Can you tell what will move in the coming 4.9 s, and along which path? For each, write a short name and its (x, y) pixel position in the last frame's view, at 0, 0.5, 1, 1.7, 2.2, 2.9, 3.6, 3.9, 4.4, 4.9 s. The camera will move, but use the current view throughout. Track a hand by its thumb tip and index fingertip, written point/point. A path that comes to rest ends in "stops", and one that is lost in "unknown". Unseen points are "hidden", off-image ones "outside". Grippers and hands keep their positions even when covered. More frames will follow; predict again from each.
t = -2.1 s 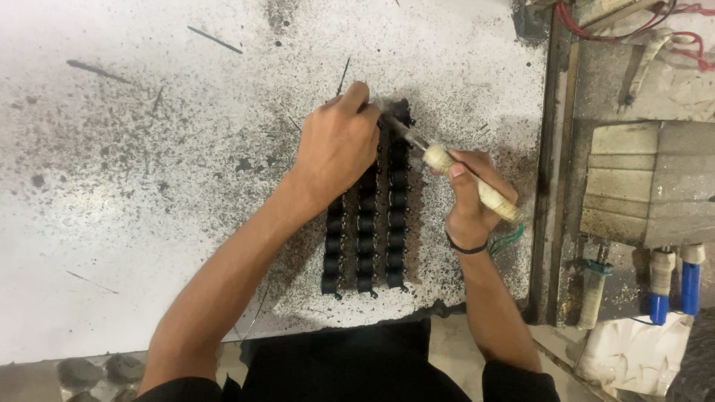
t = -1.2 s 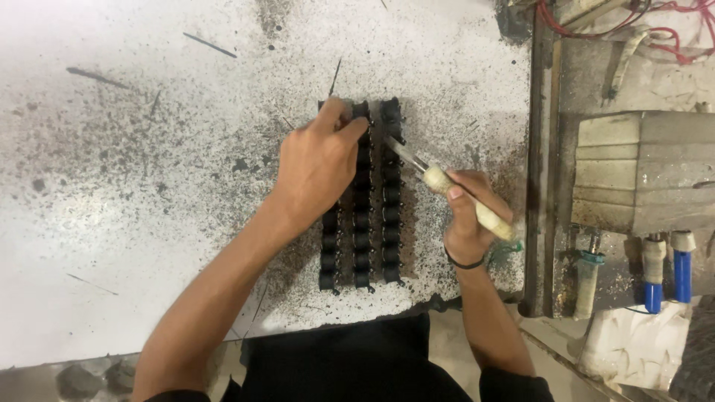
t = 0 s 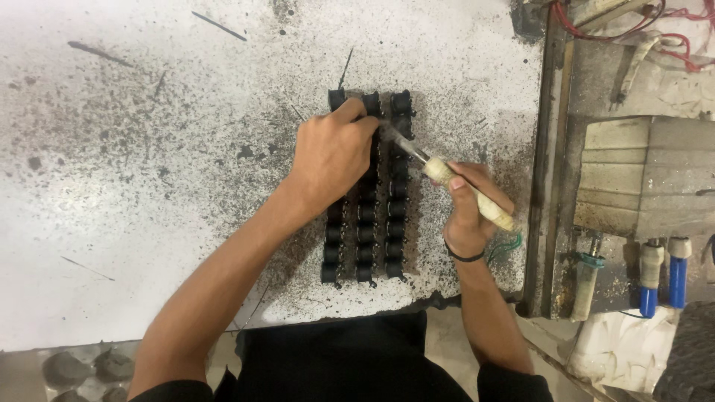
cream-handled soldering iron: (448, 178) (480, 196) (448, 202) (445, 203) (448, 211) (447, 227) (447, 228) (442, 232) (474, 238) (444, 251)
left hand: (359, 133)/(370, 127) (364, 131)/(365, 125) (362, 157)/(369, 149) (364, 154)/(371, 150) (365, 152)/(364, 149) (363, 179)/(365, 176) (364, 179)/(369, 174) (363, 180)/(369, 172) (360, 184)/(358, 177) (360, 209)/(366, 198)
right hand: (459, 181)/(456, 166) (483, 196)/(480, 181) (456, 205)/(452, 190) (455, 208)/(452, 193) (458, 212)/(458, 196) (457, 232)/(453, 214) (456, 234)/(450, 218) (455, 236)/(451, 219) (480, 245)/(475, 229) (456, 255)/(450, 237)

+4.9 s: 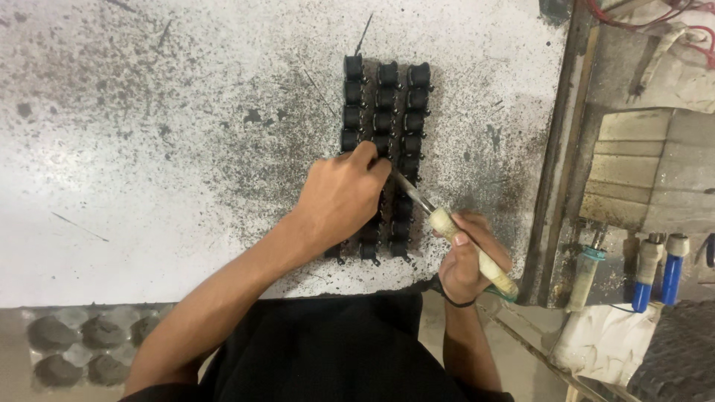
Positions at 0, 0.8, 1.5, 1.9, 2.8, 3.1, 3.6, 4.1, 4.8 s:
cream-handled soldering iron: (450, 230) (451, 227) (474, 245) (448, 251) (452, 244) (448, 248) (448, 253) (443, 256) (449, 267)
left hand: (368, 182)/(375, 171) (361, 179)/(371, 172) (364, 186)/(367, 175) (369, 204)/(377, 193) (364, 202)/(375, 189) (364, 198)/(378, 186) (367, 202)/(376, 192) (364, 200)/(375, 188) (363, 237)/(374, 216)
right hand: (463, 235)/(457, 217) (467, 234)/(462, 220) (484, 253)/(484, 236) (458, 258)/(457, 239) (468, 252)/(460, 233) (460, 253)/(454, 238) (465, 258)/(460, 241) (457, 264)/(458, 247) (462, 273)/(456, 256)

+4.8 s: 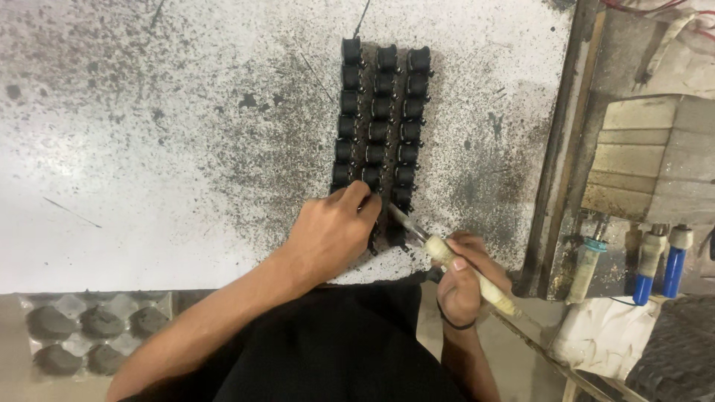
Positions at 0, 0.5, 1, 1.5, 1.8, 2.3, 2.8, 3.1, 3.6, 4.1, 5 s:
cream-handled soldering iron: (446, 256) (445, 255) (449, 256) (465, 278) (443, 283) (441, 280) (445, 284) (432, 290) (440, 307) (438, 303) (428, 312)
left hand: (359, 223)/(370, 202) (357, 216)/(369, 196) (359, 212)/(368, 197) (357, 219)/(361, 207) (351, 241)/(369, 219) (361, 240)/(367, 220) (354, 238)/(364, 222) (356, 236)/(365, 220) (347, 263)/(361, 244) (354, 267)/(364, 245) (352, 258)/(363, 242)
right hand: (460, 262)/(453, 244) (464, 262)/(457, 242) (458, 268)/(456, 249) (476, 287)/(474, 262) (453, 293)/(451, 271) (454, 288)/(451, 269) (451, 294)/(451, 272) (439, 301)/(441, 281) (453, 319)/(451, 297) (450, 314)/(448, 292) (437, 324)/(437, 304)

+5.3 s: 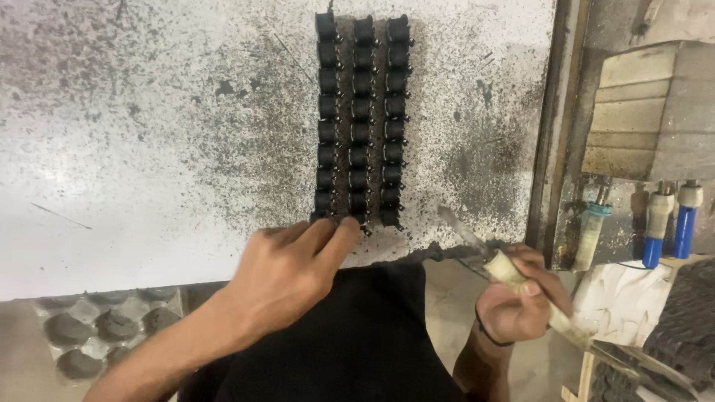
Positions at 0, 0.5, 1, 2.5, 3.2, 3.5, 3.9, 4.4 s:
cream-handled soldering iron: (511, 277) (471, 274) (469, 271) (470, 256) (470, 246) (470, 252) (471, 253) (480, 242)
left hand: (333, 240)/(349, 223) (375, 243)/(393, 217) (377, 238)/(389, 217) (379, 215)/(395, 189) (383, 218)/(394, 192) (381, 218)/(392, 196) (379, 217)/(392, 196) (386, 210)/(410, 179)
right hand: (517, 288)/(511, 270) (484, 284)/(481, 265) (484, 279)/(476, 258) (482, 263)/(480, 245) (487, 253)/(477, 238) (485, 260)/(479, 242) (483, 263)/(479, 244) (502, 252)/(498, 232)

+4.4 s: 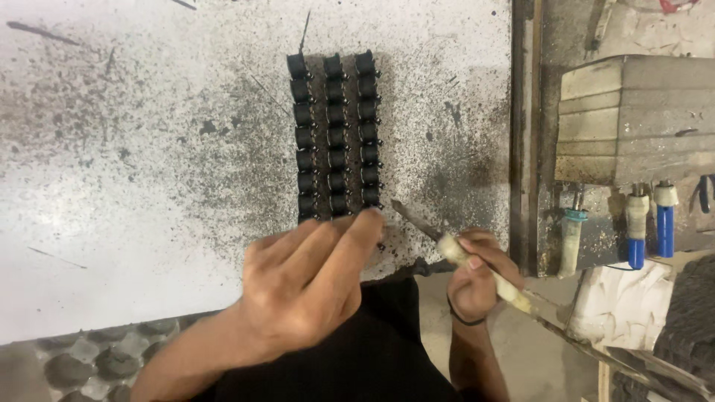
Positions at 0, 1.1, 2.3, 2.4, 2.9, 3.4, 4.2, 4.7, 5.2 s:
cream-handled soldering iron: (459, 255) (450, 246) (435, 257) (470, 255) (599, 280) (578, 240) (586, 210) stops
blue-handled soldering iron: (666, 201) (666, 201) (666, 201) (666, 201) (666, 201) (666, 201) (654, 214) (639, 287) (441, 218)
thin solder wire: hidden hidden hidden hidden hidden hidden (429, 364) (449, 344) (397, 301)
left hand: (355, 232)/(372, 202) (360, 208)/(370, 192) (349, 221)/(359, 208) (351, 221)/(358, 209) unknown
right hand: (480, 263)/(475, 244) (464, 250)/(457, 236) (435, 262)/(437, 247) (491, 268)/(488, 257) (649, 315)/(628, 290) (607, 267)/(619, 261) (665, 241)/(690, 241) (651, 324)/(676, 331) (430, 308)/(454, 311)

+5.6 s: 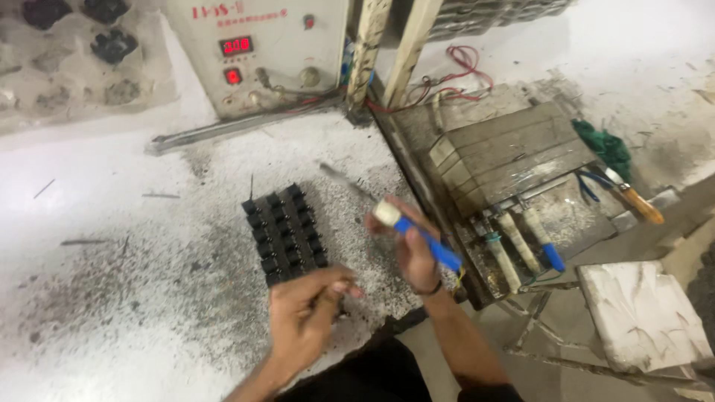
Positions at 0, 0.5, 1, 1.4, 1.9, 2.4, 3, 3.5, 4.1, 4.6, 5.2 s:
blue-handled soldering iron: (393, 217) (376, 190) (376, 196) (375, 196) (376, 194) (373, 195) (387, 188) (381, 209) (380, 206) stops
thin solder wire: (317, 313) (251, 283) (259, 285) (259, 286) (260, 291) (260, 289) (267, 289) (268, 300) stops
left hand: (337, 278)/(356, 274) (283, 165)/(291, 158) (292, 174)/(297, 167) (295, 170)/(299, 168) (296, 172)/(297, 172) (296, 166)/(298, 165) (293, 168)/(292, 169) (301, 189)/(305, 184) stops
right hand: (409, 226)/(384, 194) (369, 170)/(363, 160) (368, 182)/(366, 172) (366, 182)/(362, 173) (367, 179)/(364, 169) (363, 181)/(358, 170) (397, 171)/(374, 168) (372, 190)/(366, 188) (368, 186)/(362, 186) stops

